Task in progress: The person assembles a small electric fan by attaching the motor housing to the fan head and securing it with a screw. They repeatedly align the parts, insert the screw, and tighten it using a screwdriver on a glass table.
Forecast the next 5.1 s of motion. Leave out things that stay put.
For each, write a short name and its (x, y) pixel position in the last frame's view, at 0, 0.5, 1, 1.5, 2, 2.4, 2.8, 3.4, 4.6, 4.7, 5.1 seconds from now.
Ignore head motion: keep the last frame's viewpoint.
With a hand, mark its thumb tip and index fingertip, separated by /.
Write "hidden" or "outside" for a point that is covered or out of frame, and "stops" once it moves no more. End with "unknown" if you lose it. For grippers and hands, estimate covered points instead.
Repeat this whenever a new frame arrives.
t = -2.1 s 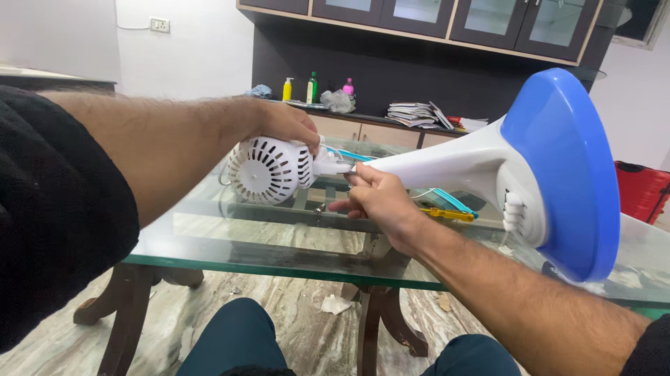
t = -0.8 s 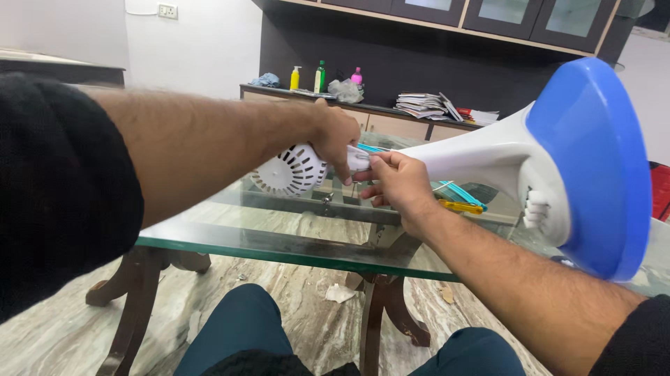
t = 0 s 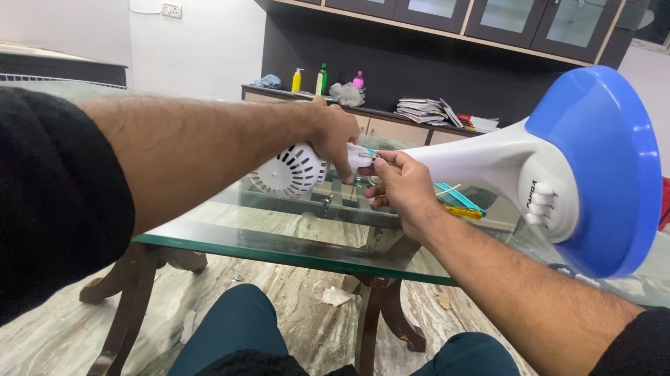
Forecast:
left hand: (344, 185)/(342, 154) (346, 188)/(334, 167) (351, 188)/(336, 168) (347, 187)/(336, 170) (348, 190)/(336, 169) (346, 188)/(335, 166) (346, 189)/(335, 164) (345, 186)/(331, 157) (344, 183)/(327, 165) (341, 175)/(323, 156) (343, 182)/(326, 164)
right hand: (378, 161)/(371, 158) (378, 163)/(373, 164) (376, 165)/(370, 168) (366, 169)/(367, 173) (364, 175)/(367, 171) (371, 169)/(368, 166) (371, 167)/(365, 167) (373, 163)/(362, 153) (389, 158)/(389, 170) (392, 166)/(392, 191) (442, 133)/(425, 157)

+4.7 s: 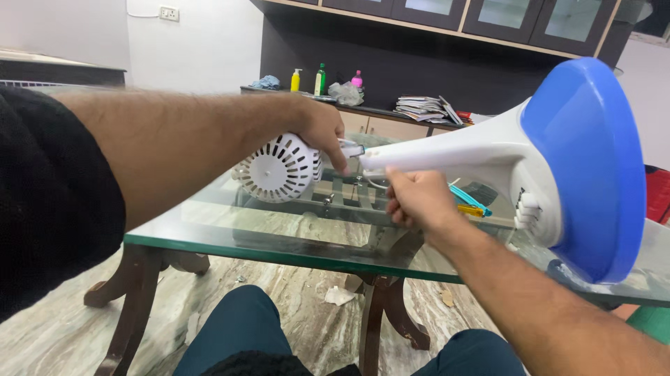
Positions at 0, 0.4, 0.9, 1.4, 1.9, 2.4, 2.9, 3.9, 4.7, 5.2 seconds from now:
white fan stand with blue base: (536, 167) (542, 166) (544, 164) (541, 159) (529, 151) (524, 149) (502, 143) (529, 155) (536, 155) (528, 157)
left hand: (340, 174)/(323, 155) (343, 180)/(325, 162) (344, 180)/(328, 160) (356, 150)/(352, 150) (358, 154)/(359, 153) (366, 151)/(362, 151) (357, 137)/(358, 138) (357, 176)/(363, 157) (346, 145)/(327, 125) (301, 108)/(302, 113)
right hand: (392, 164)/(392, 189) (442, 131)/(425, 155) (446, 128)/(427, 158) (452, 129)/(417, 161) (449, 120)/(415, 153) (441, 119)/(412, 150) (431, 126)/(404, 157) (445, 129)/(420, 161) (438, 132)/(419, 158) (426, 127)/(406, 155)

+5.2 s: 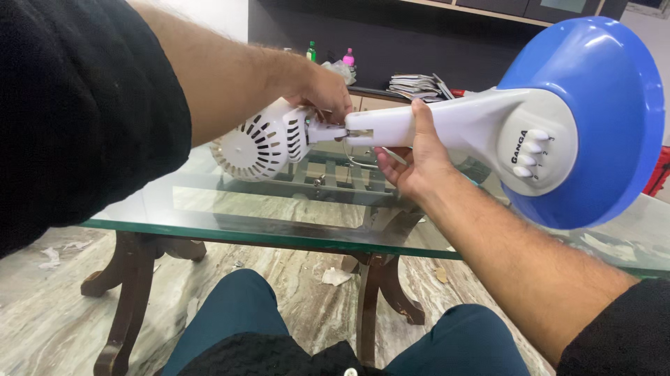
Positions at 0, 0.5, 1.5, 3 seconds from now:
white vented fan motor housing: (263, 140) (262, 138) (271, 140) (283, 139)
white fan stand with blue base: (523, 129) (523, 130) (529, 117) (520, 130)
left hand: (287, 83)/(289, 89) (289, 100)/(305, 90) (308, 107)/(297, 121) (320, 106)/(304, 120)
right hand: (418, 100)/(399, 132) (420, 95)/(396, 128) (420, 93)/(409, 123) (416, 102)/(387, 131)

